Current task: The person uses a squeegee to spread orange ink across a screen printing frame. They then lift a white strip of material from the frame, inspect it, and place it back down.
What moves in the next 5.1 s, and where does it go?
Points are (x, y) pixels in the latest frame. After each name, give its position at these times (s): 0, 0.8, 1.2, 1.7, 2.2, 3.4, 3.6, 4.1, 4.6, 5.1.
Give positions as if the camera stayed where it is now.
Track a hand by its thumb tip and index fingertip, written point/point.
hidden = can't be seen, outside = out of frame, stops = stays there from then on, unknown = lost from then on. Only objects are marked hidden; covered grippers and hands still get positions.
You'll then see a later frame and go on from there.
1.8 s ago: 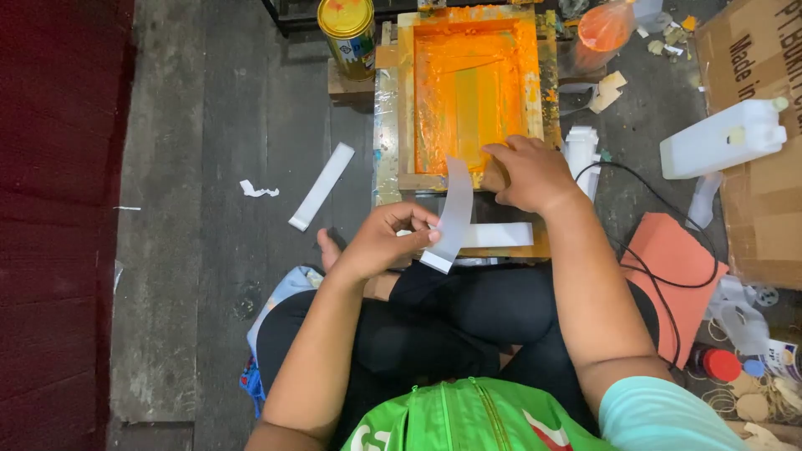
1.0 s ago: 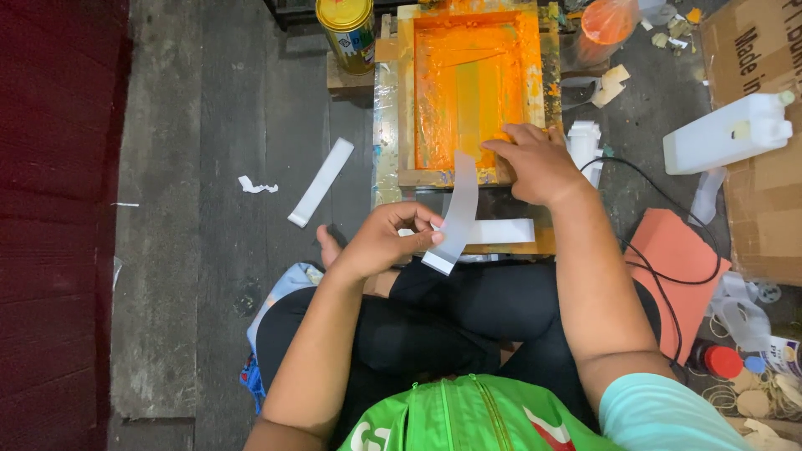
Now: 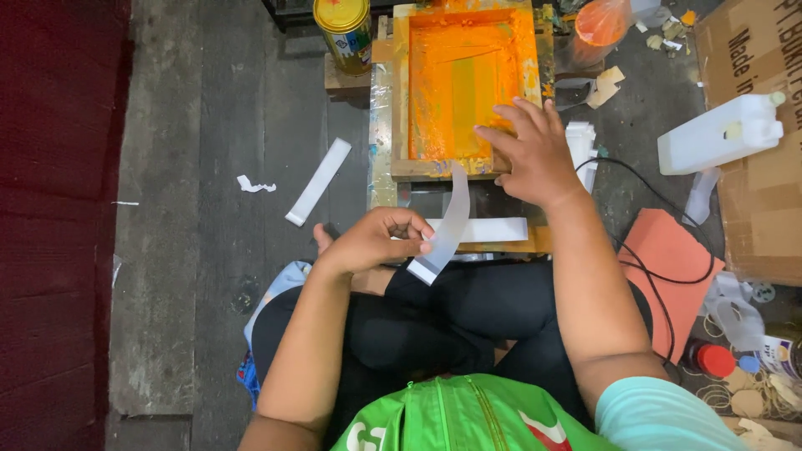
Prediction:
translucent white strip: (451, 225) (448, 186) (450, 166) (453, 155) (451, 157) (453, 190) stops
orange-inked wooden screen printing frame: (465, 90) (476, 53) (476, 49) (472, 49) (470, 51) (469, 78) (466, 86) (462, 95) stops
wooden squeegee: (504, 140) (548, 70) (548, 67) (543, 67) (542, 68) (515, 138) (509, 150) (499, 160) (498, 165) (486, 163)
left hand: (427, 246)/(433, 239) (439, 208)/(439, 197) (433, 174)/(425, 163) (477, 228)/(464, 193) (476, 228)/(462, 190) (427, 161)/(390, 117) (430, 175)/(403, 133) (430, 184)/(406, 140) (425, 188)/(402, 160) (437, 202)/(404, 175)
right hand: (502, 179)/(478, 133) (516, 116)/(516, 92) (516, 117)/(515, 92) (514, 114)/(511, 93) (514, 117)/(510, 93) (503, 169)/(495, 121) (500, 179)/(488, 127) (488, 192)/(476, 129) (487, 190)/(480, 134) (485, 176)/(466, 151)

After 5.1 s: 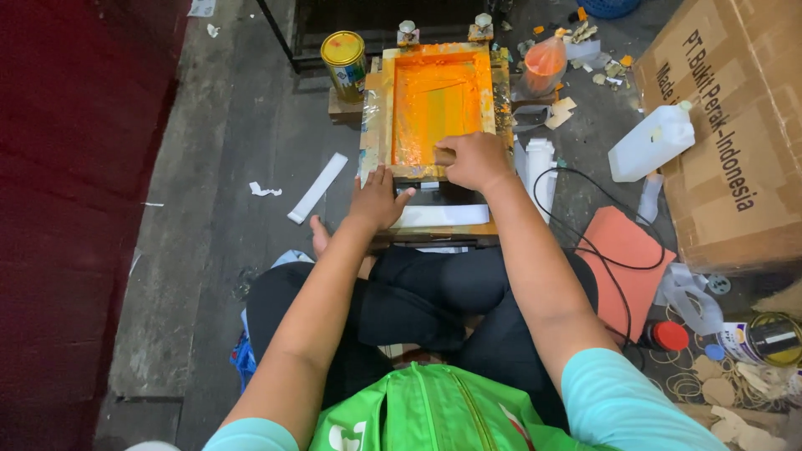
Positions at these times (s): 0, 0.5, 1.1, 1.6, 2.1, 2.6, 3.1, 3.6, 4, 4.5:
wooden squeegee: (454, 155) (448, 110) (438, 120) (438, 146) (441, 132) (443, 112) (437, 131) (436, 150) (440, 121) (441, 121)
left hand: (414, 187)/(389, 171) (407, 150)/(389, 133) (412, 124)/(394, 104) (409, 177)/(393, 156) (409, 173)/(390, 152) (418, 124)/(395, 109) (413, 160)/(391, 134) (412, 191)/(388, 167) (415, 154)/(390, 133) (420, 129)/(395, 108)
right hand: (453, 165)/(438, 147) (449, 119)/(441, 106) (447, 129)/(431, 110) (444, 154)/(428, 138) (451, 141)/(450, 142) (455, 121)/(446, 116) (449, 140)/(437, 130) (448, 156)/(439, 156) (453, 128)/(446, 130) (451, 128)/(438, 115)

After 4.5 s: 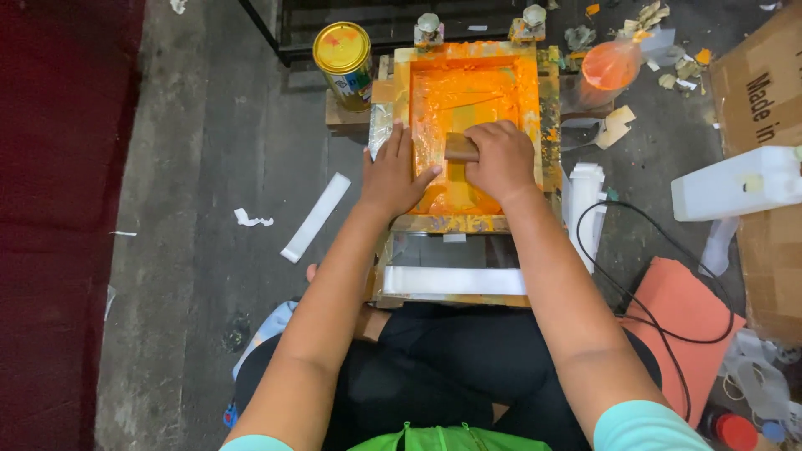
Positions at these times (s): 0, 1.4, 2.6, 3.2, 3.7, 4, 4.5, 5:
wooden squeegee: (467, 148) (470, 136) (465, 189) (467, 155) (470, 193) (469, 204) (468, 154) (467, 160)
left hand: (441, 166)/(409, 132) (441, 178)/(405, 141) (439, 245)/(403, 200) (444, 189)/(409, 151) (445, 232)/(411, 186) (440, 254)/(405, 208) (433, 203)/(408, 172) (423, 201)/(408, 172)
right hand: (480, 158)/(464, 140) (486, 150)/(480, 139) (473, 202)/(472, 204) (479, 165)/(469, 151) (476, 206)/(468, 189) (476, 214)/(477, 221) (483, 171)/(469, 145) (475, 176)/(467, 151)

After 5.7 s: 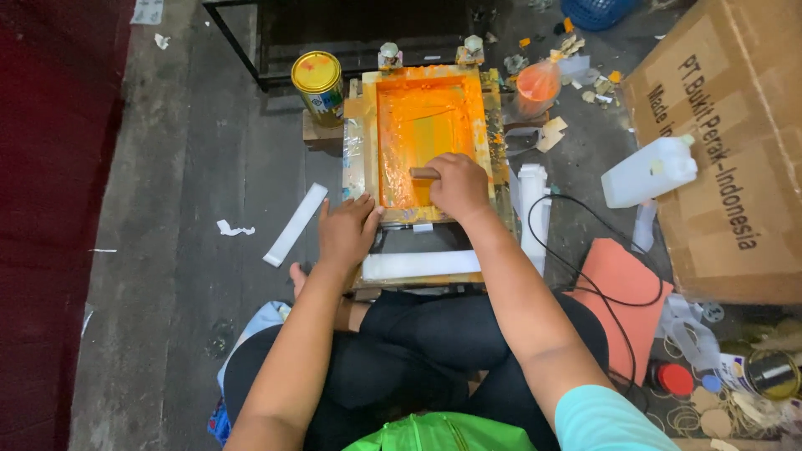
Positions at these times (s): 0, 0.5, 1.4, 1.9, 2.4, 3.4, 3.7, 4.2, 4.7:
wooden squeegee: (430, 173) (430, 164) (433, 174) (432, 163) (430, 197) (431, 168) (428, 184) (434, 177) (426, 172)
left hand: (384, 206)/(374, 199) (392, 202)/(377, 176) (384, 217)/(376, 204) (390, 201)/(377, 174) (387, 226)/(379, 214) (393, 206)/(381, 184) (392, 220)/(381, 201) (390, 219)/(380, 202) (399, 211)/(380, 180)
right hand: (440, 183)/(429, 176) (437, 179)/(426, 154) (444, 186)/(429, 171) (438, 175)/(424, 155) (432, 203)/(425, 198) (438, 175)/(426, 165) (432, 189)/(430, 191) (444, 187)/(441, 185) (437, 182)/(423, 168)

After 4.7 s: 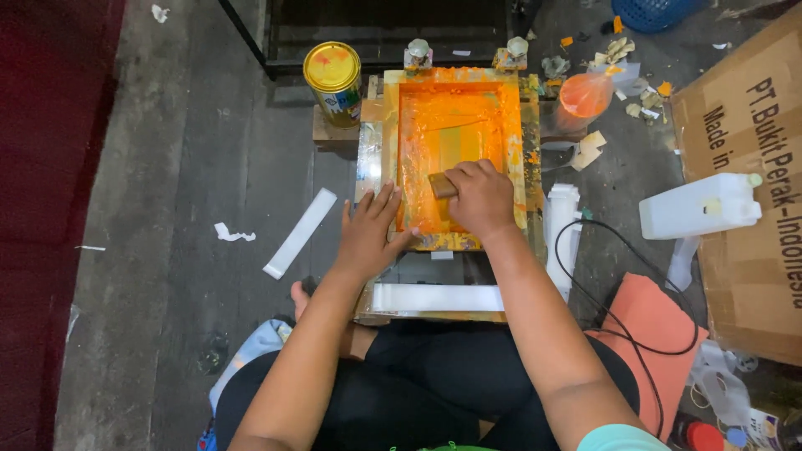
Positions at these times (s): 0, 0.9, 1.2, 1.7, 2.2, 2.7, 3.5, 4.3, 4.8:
wooden squeegee: (450, 184) (454, 185) (452, 176) (451, 212) (462, 191) (449, 183) (454, 206) (449, 199) (454, 210)
left hand: (419, 230)/(399, 191) (405, 228)/(397, 204) (403, 217)/(399, 189) (403, 237)/(396, 213) (400, 233)/(394, 214) (411, 225)/(398, 195) (402, 239)/(392, 219) (403, 235)/(393, 210) (400, 244)/(393, 227)
right hand: (461, 196)/(447, 179) (463, 201)/(454, 181) (464, 188)/(451, 164) (460, 228)/(443, 199) (476, 206)/(470, 203) (461, 195)/(448, 174) (463, 216)/(462, 214) (455, 209)/(448, 193) (463, 219)/(457, 217)

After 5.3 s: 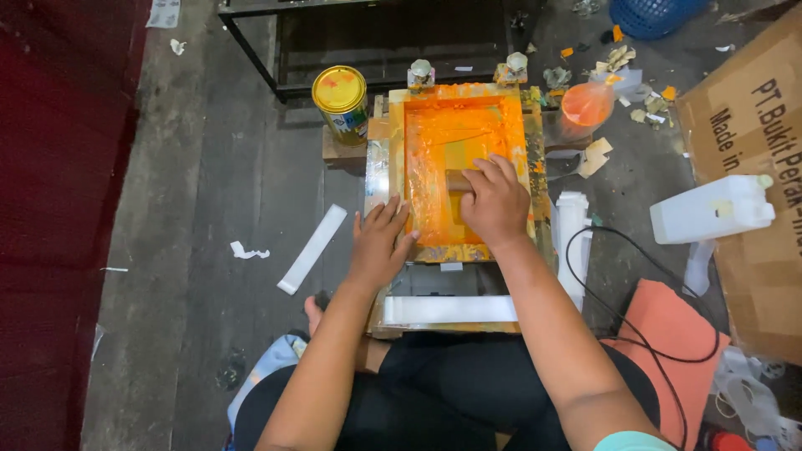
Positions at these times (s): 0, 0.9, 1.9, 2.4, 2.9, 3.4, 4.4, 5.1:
wooden squeegee: (466, 180) (467, 223) (454, 229) (456, 215) (456, 198) (460, 245) (506, 241) (506, 241)
left hand: (416, 231)/(407, 206) (410, 253)/(401, 234) (413, 252)/(400, 229) (412, 248)/(402, 229) (417, 237)/(405, 210) (423, 280)/(406, 245) (420, 293)/(405, 260) (420, 292)/(405, 258)
right hand: (475, 193)/(467, 175) (478, 232)/(474, 233) (461, 241)/(448, 224) (464, 224)/(458, 225) (462, 211)/(451, 191) (468, 252)/(449, 240) (518, 263)/(505, 230) (506, 269)/(491, 222)

